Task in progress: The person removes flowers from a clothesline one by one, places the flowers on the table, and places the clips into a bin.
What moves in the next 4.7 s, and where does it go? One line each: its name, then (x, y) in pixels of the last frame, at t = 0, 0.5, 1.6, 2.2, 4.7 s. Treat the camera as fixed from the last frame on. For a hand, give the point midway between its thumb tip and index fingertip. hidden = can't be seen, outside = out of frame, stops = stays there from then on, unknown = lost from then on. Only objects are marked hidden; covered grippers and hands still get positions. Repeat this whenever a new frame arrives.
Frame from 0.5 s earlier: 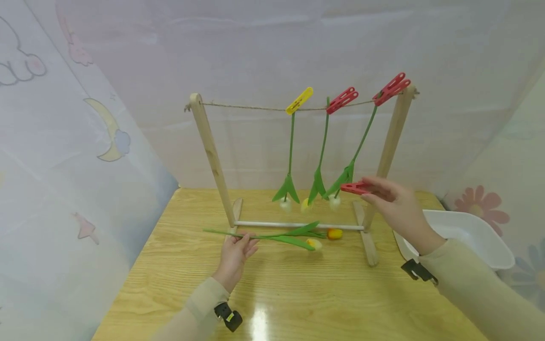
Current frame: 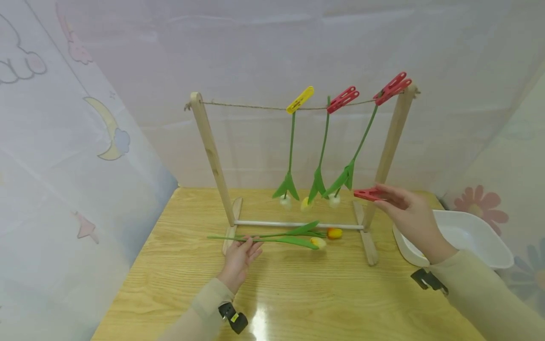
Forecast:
pale yellow tulip: (276, 240) (280, 241) (289, 245) (295, 242) (299, 246)
red clothespin: (369, 194) (382, 202) (409, 216) (422, 220) (413, 246)
left hand: (257, 240) (261, 242) (270, 245) (275, 244) (280, 249)
right hand: (381, 194) (393, 203) (421, 216) (429, 222) unknown

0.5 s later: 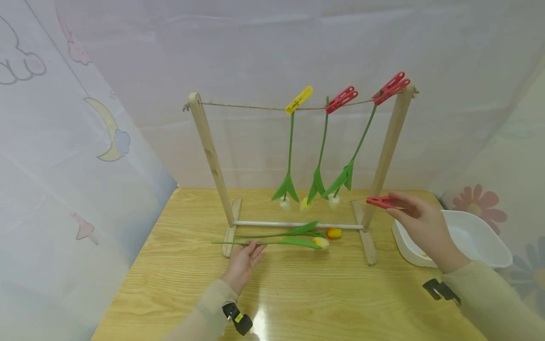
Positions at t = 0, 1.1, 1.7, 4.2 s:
pale yellow tulip: (279, 242) (288, 245) (294, 243) (299, 246)
red clothespin: (381, 202) (408, 215) (421, 219) (412, 246)
left hand: (260, 242) (270, 245) (274, 244) (280, 249)
right hand: (392, 203) (421, 216) (428, 221) unknown

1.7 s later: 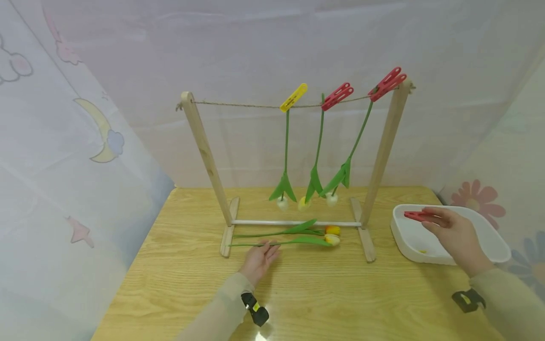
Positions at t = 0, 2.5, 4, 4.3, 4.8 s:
red clothespin: (419, 216) (412, 246) stops
left hand: (273, 243) (278, 248) (256, 228) (255, 218) (254, 206)

